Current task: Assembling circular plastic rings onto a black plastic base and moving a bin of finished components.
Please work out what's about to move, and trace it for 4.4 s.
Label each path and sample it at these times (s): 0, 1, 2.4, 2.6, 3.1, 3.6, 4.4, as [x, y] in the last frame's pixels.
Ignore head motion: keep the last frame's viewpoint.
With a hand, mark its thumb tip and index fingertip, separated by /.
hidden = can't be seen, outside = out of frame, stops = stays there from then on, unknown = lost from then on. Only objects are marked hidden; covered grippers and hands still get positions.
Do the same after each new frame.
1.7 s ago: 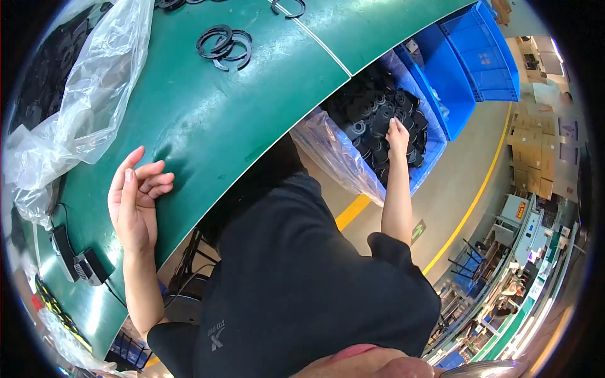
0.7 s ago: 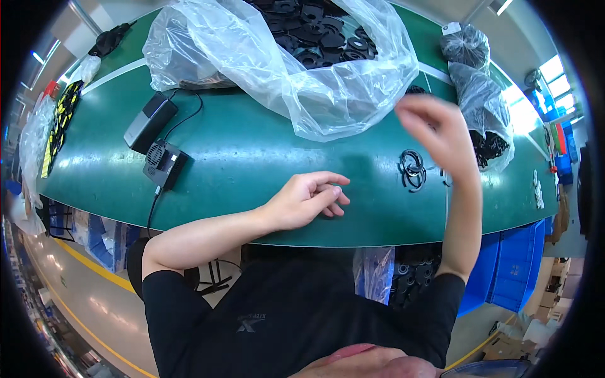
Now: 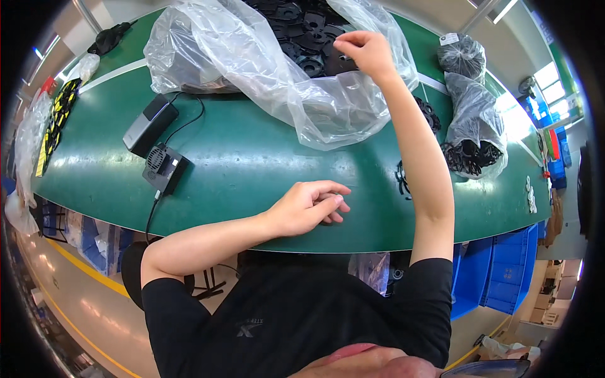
black plastic base plate with round hole: [339, 60] [340, 219] [339, 205] [344, 207] [342, 211] [341, 213] [341, 196]
thin black C-shaped ring: hidden hidden hidden hidden hidden [407, 166] [364, 186]
flat black ring disc: [433, 145] [433, 145] [345, 191] [350, 193] [350, 197] [351, 200] [344, 182]
left hand: [339, 197]/[347, 194] [336, 202]/[339, 202] [338, 192]/[347, 186] [340, 194]/[349, 186] [337, 200]/[344, 191] [338, 200]/[343, 191] [333, 179]/[340, 178]
right hand: [336, 47]/[338, 42] [429, 181]/[430, 174] [347, 210]/[349, 194] [359, 201]/[363, 180] [405, 176]/[409, 169] [417, 160]/[420, 160] [374, 187]/[383, 195]

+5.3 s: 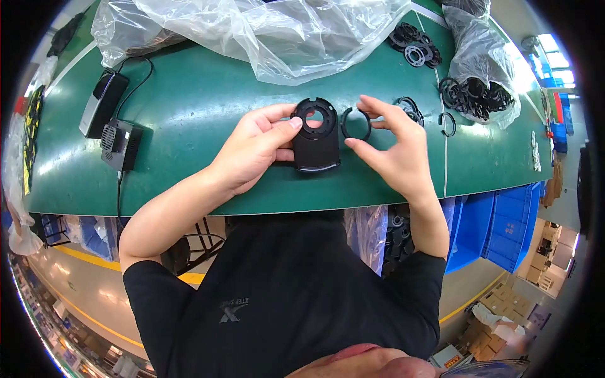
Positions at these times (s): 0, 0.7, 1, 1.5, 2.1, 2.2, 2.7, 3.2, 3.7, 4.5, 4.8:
black plastic base plate with round hole: [316, 136] [323, 149] [318, 152] [319, 166] [321, 147] [321, 148] [322, 147] [324, 148] [325, 147] [321, 151] [318, 165]
thin black C-shaped ring: [355, 125] [328, 129] [324, 134] [327, 144] [324, 127] [324, 129] [325, 130] [328, 132] [327, 138] [323, 134] [315, 143]
flat black ring disc: [314, 119] [326, 130] [322, 135] [323, 132] [323, 128] [323, 130] [324, 131] [326, 133] [326, 139] [323, 137] hidden
left hand: [300, 117]/[314, 111] [311, 133]/[327, 122] [313, 135]/[325, 129] [315, 145]/[328, 140] [311, 132]/[321, 127] [314, 138]/[321, 126] [316, 150]/[323, 128] [316, 153]/[324, 127] [317, 158]/[327, 137] [318, 158]/[324, 129] [318, 155]/[327, 127]
right hand: [356, 142]/[363, 100] [331, 148]/[337, 107] [328, 143]/[333, 108] [327, 132]/[324, 130] [336, 146]/[343, 108] [333, 149]/[342, 111] [337, 148]/[342, 120] [346, 149]/[349, 131] [342, 152]/[353, 142] [341, 143]/[339, 124] [337, 149]/[335, 138]

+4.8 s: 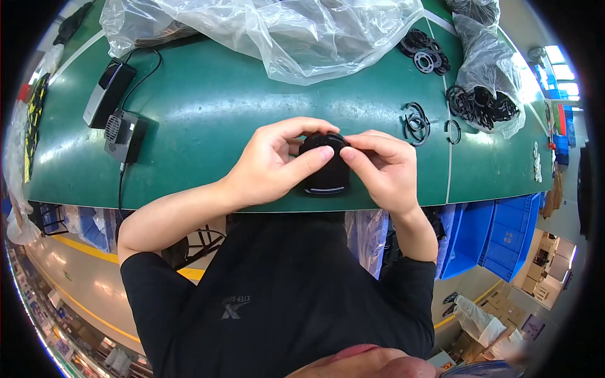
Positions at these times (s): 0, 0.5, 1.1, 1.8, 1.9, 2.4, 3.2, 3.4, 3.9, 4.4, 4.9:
black plastic base plate with round hole: [325, 166] [315, 174] [315, 181] [336, 163] [338, 161] [337, 154] [331, 174] [342, 186] [410, 254] [421, 242] hidden
thin black C-shaped ring: [323, 144] [314, 150] [326, 148] [340, 146] [341, 144] [340, 136] [331, 155] [343, 171] [416, 251] hidden hidden
flat black ring disc: hidden hidden hidden [341, 148] [342, 146] [340, 138] [331, 157] [342, 173] [416, 251] hidden hidden
left hand: [326, 156]/[336, 129] [316, 146]/[321, 140] [316, 146]/[321, 147] [328, 157]/[340, 152] [329, 154]/[341, 149] [327, 150]/[339, 141] [324, 145]/[333, 151] [327, 153]/[337, 158] [303, 130]/[316, 127] [298, 125]/[310, 122] [306, 143]/[313, 130]
right hand: [345, 151]/[343, 140] [332, 152]/[327, 145] [327, 153]/[323, 150] [355, 135]/[348, 137] [356, 135]/[349, 131] [352, 139]/[348, 120] [349, 158]/[341, 150] [358, 185]/[353, 170] [417, 255]/[415, 253] [408, 248]/[415, 253] [439, 235]/[441, 234]

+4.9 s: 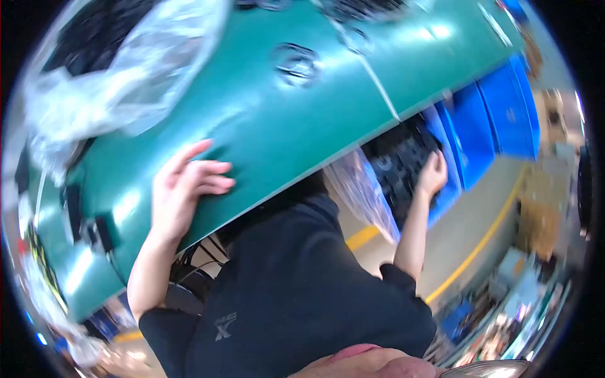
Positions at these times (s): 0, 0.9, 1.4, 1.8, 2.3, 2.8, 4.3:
black plastic base plate with round hole: hidden hidden [146, 29] [137, 10] [213, 160] [210, 153] [223, 154]
flat black ring disc: outside outside outside outside outside outside [215, 140]
left hand: [196, 161]/[209, 141] [216, 153]/[232, 138] [216, 154]/[231, 139] [181, 134]/[201, 120] [209, 155]/[215, 131] [188, 138]/[207, 127] [201, 145]/[214, 124]
right hand: [435, 154]/[439, 152] [145, 49]/[164, 24] [152, 19]/[153, 6] outside [259, 31]/[260, 22] [279, 9]/[284, 6] [320, 60]/[322, 52]

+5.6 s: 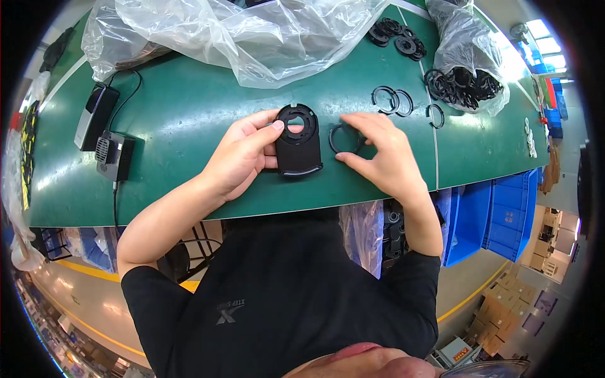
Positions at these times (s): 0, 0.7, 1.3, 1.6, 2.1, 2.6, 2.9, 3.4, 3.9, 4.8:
black plastic base plate with round hole: [298, 141] [306, 152] [303, 155] [305, 165] [300, 167] [303, 162] [301, 143] [302, 141] [304, 140] [304, 146]
thin black C-shaped ring: [347, 139] [312, 135] [305, 136] [310, 147] [310, 150] [309, 144] [303, 125] [304, 125] [305, 125] [307, 133]
flat black ring disc: [296, 125] [306, 135] [302, 137] [303, 139] [304, 141] [306, 144] [298, 126] [298, 127] [300, 127] [301, 133]
left hand: [284, 120]/[298, 116] [292, 131]/[311, 124] [296, 137]/[310, 128] [302, 148]/[314, 136] [296, 146]/[308, 139] [296, 141]/[306, 139] [294, 138]/[300, 122] [294, 147]/[302, 123] [296, 146]/[303, 122] [297, 155]/[306, 130]
right hand: [349, 152]/[350, 116] [325, 155]/[325, 106] [313, 147]/[313, 112] [315, 136]/[309, 124] [311, 140]/[307, 128] [309, 136]/[304, 126] [315, 145]/[318, 106] [315, 143]/[324, 117] [325, 142]/[330, 117] [318, 148]/[330, 135]

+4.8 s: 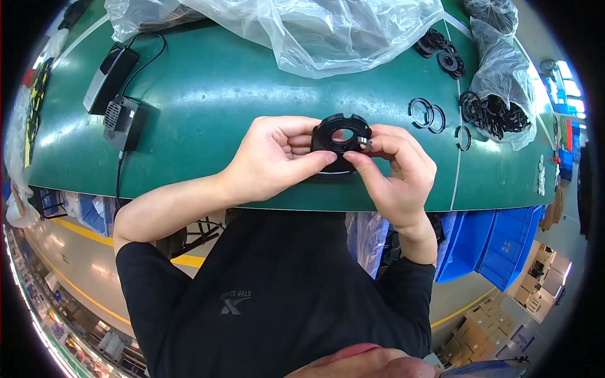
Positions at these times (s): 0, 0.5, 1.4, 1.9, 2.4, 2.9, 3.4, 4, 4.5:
black plastic base plate with round hole: [338, 146] [336, 144] [327, 165] [332, 168] [321, 170] [328, 164] [319, 174] [328, 167] [324, 166]
thin black C-shaped ring: [344, 133] [340, 129] [327, 141] [329, 143] [322, 149] [326, 145] [318, 149] [323, 144] [321, 145]
left hand: [330, 155]/[343, 130] [330, 153]/[340, 131] [330, 149]/[340, 128] [330, 149]/[339, 131] [326, 154]/[334, 140] [326, 151]/[335, 136] [325, 151]/[328, 142] [323, 144]/[329, 130] [325, 147]/[329, 135]
right hand: [351, 152]/[367, 141] [352, 148]/[362, 123] [350, 156]/[350, 133] [354, 158]/[351, 131] [340, 159]/[344, 142] [346, 153]/[354, 147] [339, 157]/[336, 145] [343, 152]/[350, 147] [339, 151]/[345, 147]

